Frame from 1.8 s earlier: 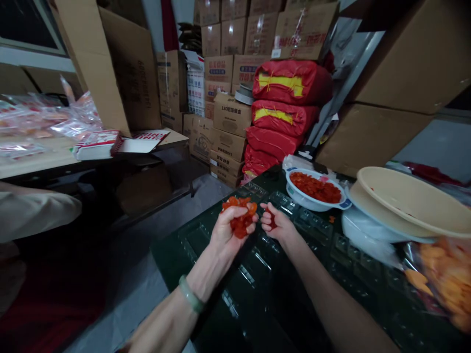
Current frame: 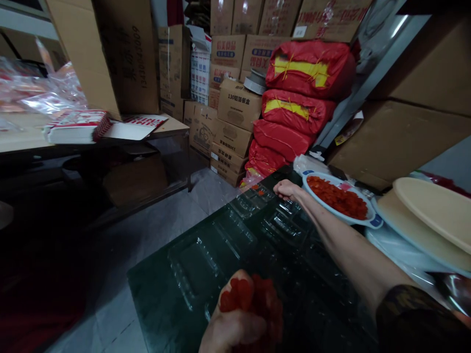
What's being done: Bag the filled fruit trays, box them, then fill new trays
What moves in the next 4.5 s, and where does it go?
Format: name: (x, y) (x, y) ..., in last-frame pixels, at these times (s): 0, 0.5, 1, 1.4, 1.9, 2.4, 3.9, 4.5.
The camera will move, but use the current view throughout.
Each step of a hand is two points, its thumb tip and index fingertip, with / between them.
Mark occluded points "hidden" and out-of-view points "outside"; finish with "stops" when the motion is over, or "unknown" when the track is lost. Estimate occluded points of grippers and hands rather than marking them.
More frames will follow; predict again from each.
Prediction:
handful of red dried fruit pieces: (252, 304) (257, 311) (240, 339) outside outside outside outside outside
left hand: (256, 324)/(245, 309) (263, 331)/(254, 306) outside/(245, 332) outside outside outside unknown
right hand: (270, 187)/(272, 190) (272, 183)/(271, 186) (251, 196)/(251, 193) (228, 225)/(225, 224) (222, 217)/(230, 218) (239, 199)/(239, 205) (217, 261)/(222, 261) (237, 252)/(237, 249)

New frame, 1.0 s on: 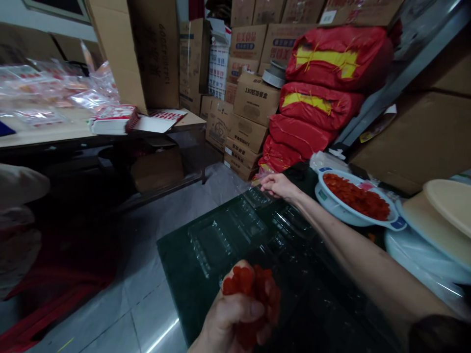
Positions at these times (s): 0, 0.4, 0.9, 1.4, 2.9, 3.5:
handful of red dried fruit pieces: (252, 294) (239, 315) (240, 351) outside outside outside
left hand: (258, 308)/(256, 291) (249, 339)/(241, 310) outside/(244, 340) outside/(240, 347) outside outside
right hand: (264, 188)/(264, 184) (241, 212)/(239, 210) (236, 205)/(244, 206) (252, 189)/(252, 195) (231, 240)/(235, 242) (249, 236)/(249, 233)

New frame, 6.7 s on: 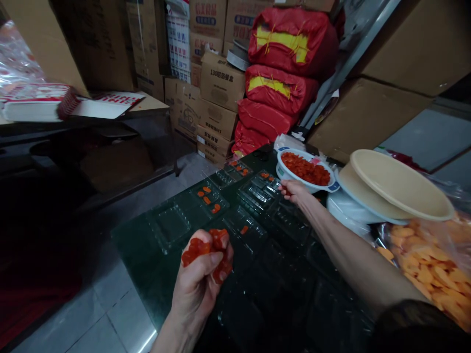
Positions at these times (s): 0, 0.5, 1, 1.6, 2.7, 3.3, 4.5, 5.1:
handful of red dried fruit pieces: (208, 252) (201, 253) (187, 255) (166, 268) (171, 280) (171, 281) (178, 297) (178, 299)
left hand: (221, 255)/(208, 250) (214, 259)/(202, 252) (202, 261)/(189, 255) (182, 270)/(169, 265) (189, 286)/(174, 279) (189, 288)/(176, 279) (197, 307)/(181, 294) (197, 308)/(181, 295)

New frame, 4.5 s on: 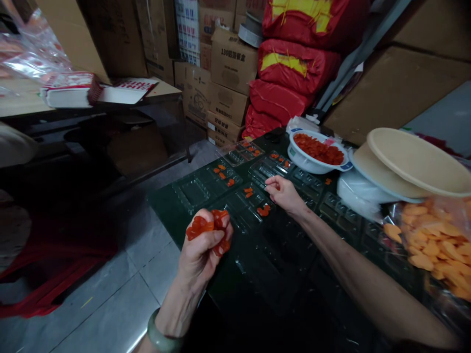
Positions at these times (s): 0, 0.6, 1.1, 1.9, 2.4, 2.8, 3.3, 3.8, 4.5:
handful of red dried fruit pieces: (209, 228) (208, 230) (211, 233) (234, 224) (246, 218) (241, 215) (236, 214) (229, 214) (228, 215)
left hand: (223, 235)/(210, 228) (223, 236)/(210, 229) (226, 238)/(214, 232) (247, 230)/(233, 223) (261, 225)/(245, 216) (255, 221)/(241, 214) (250, 219)/(237, 213) (243, 218)/(230, 216) (241, 220)/(228, 217)
right hand: (266, 189)/(266, 184) (263, 192)/(262, 196) (269, 201)/(275, 207) (314, 179)/(313, 183) (328, 166)/(323, 170) (321, 161)/(319, 161) (325, 165)/(323, 166) (303, 165)/(303, 164) (309, 170)/(309, 166)

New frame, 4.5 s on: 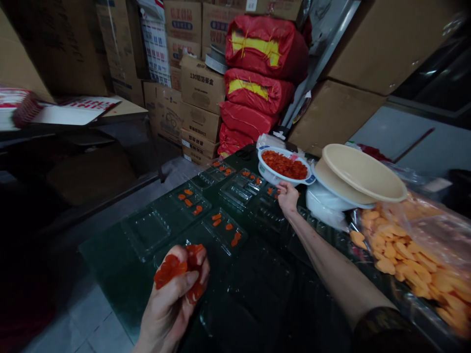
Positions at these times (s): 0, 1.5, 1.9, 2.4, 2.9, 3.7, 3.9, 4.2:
handful of red dried fruit pieces: (180, 269) (264, 266) (234, 282) (203, 301) (165, 347) outside (220, 352) outside
left hand: (197, 274)/(182, 269) (292, 274)/(268, 270) (262, 287)/(242, 280) (232, 305)/(211, 297) (203, 350)/(178, 331) outside/(198, 350) outside outside
right hand: (279, 187)/(278, 183) (279, 262)/(277, 257) (309, 204)/(311, 207) (283, 225)/(279, 222) (274, 232)/(273, 225) (287, 260)/(285, 245) (290, 272)/(287, 254) (282, 294)/(268, 315)

